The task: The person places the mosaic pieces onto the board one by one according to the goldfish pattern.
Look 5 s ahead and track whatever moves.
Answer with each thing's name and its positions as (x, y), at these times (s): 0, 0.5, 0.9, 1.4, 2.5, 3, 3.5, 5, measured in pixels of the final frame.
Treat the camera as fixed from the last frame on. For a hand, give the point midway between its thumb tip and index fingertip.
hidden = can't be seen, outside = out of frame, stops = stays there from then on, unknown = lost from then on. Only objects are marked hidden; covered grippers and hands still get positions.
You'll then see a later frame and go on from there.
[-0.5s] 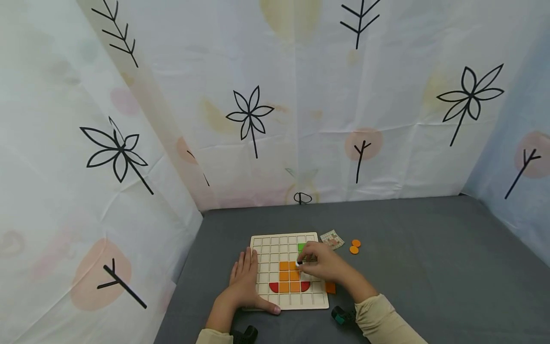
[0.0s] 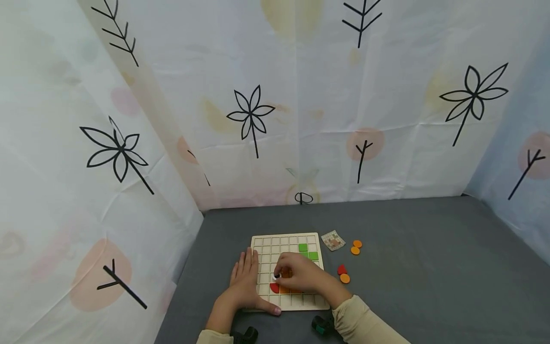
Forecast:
right hand: (274, 282) (272, 283) (272, 281) (274, 282) (327, 268) (330, 287) stops

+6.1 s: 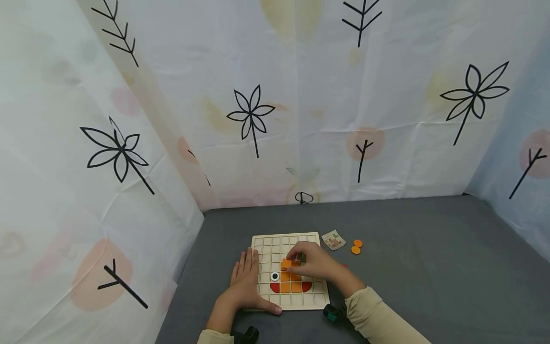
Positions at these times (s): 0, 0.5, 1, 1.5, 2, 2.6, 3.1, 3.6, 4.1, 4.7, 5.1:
orange square tile: (286, 264) (276, 267) stops
right hand: (285, 267) (274, 271) (274, 270) (273, 270) (273, 268) (273, 267) (295, 257) (335, 272) (347, 285) (347, 284) (346, 280)

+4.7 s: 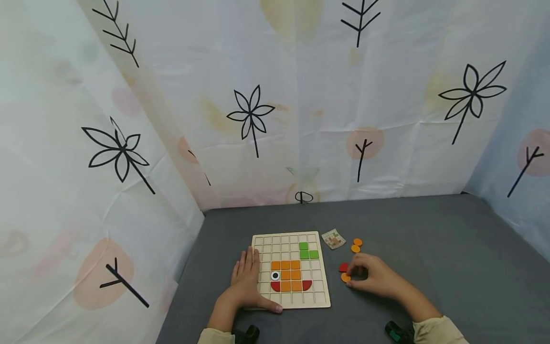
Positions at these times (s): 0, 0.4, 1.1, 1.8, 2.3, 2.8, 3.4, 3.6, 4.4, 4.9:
red quarter-circle tile: (343, 268) (343, 268) (343, 267) (318, 256) (283, 259) (276, 257) stops
right hand: (347, 282) (346, 278) (342, 271) (317, 260) (281, 261) (273, 260) (272, 262) (272, 265) (278, 257) (319, 243)

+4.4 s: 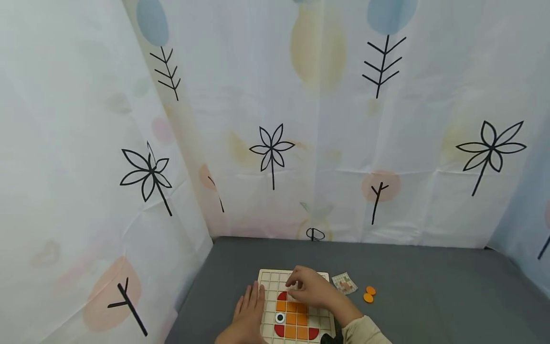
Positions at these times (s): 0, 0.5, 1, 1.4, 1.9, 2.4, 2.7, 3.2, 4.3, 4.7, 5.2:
orange round disc: (370, 290) (370, 290) (370, 290) (371, 289) (374, 287) (373, 287) (371, 282) (328, 282) (270, 325) stops
right hand: (286, 292) (330, 281) (360, 291) (365, 297) (372, 292) (371, 292) (369, 286) (326, 289) (267, 330) stops

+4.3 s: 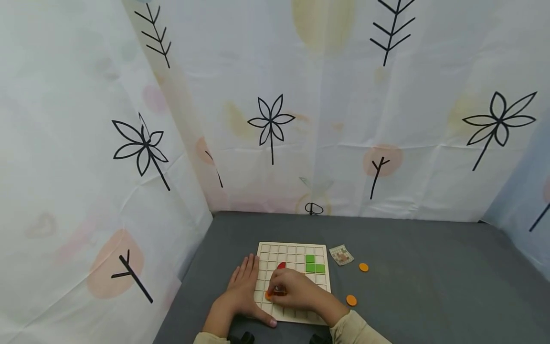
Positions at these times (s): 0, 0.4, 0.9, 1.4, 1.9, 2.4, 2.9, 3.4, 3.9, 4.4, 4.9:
orange round disc: (363, 268) (363, 268) (363, 268) (363, 268) (363, 268) (363, 268) (363, 268) (363, 268) (362, 269) (354, 264) (328, 266)
right hand: (266, 299) (266, 302) (265, 301) (266, 301) (302, 279) (352, 264) (363, 268) (362, 272) (360, 273) (352, 269) (326, 272)

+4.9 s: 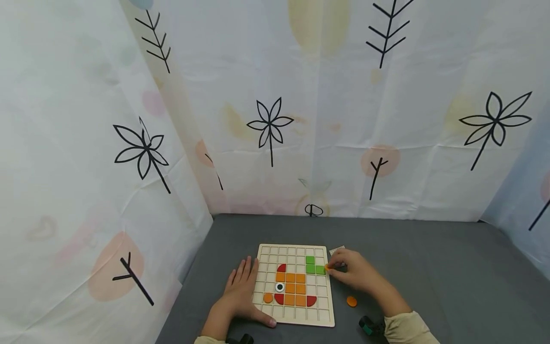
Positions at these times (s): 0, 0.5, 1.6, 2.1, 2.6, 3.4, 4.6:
orange round disc: (328, 267) (293, 273) (260, 284) stops
orange round disc: (352, 301) (352, 301) (352, 301) (352, 301) (352, 301) (352, 301) (302, 273)
right hand: (326, 273) (288, 281) (257, 290) (260, 289) (299, 283) (346, 304) (300, 277)

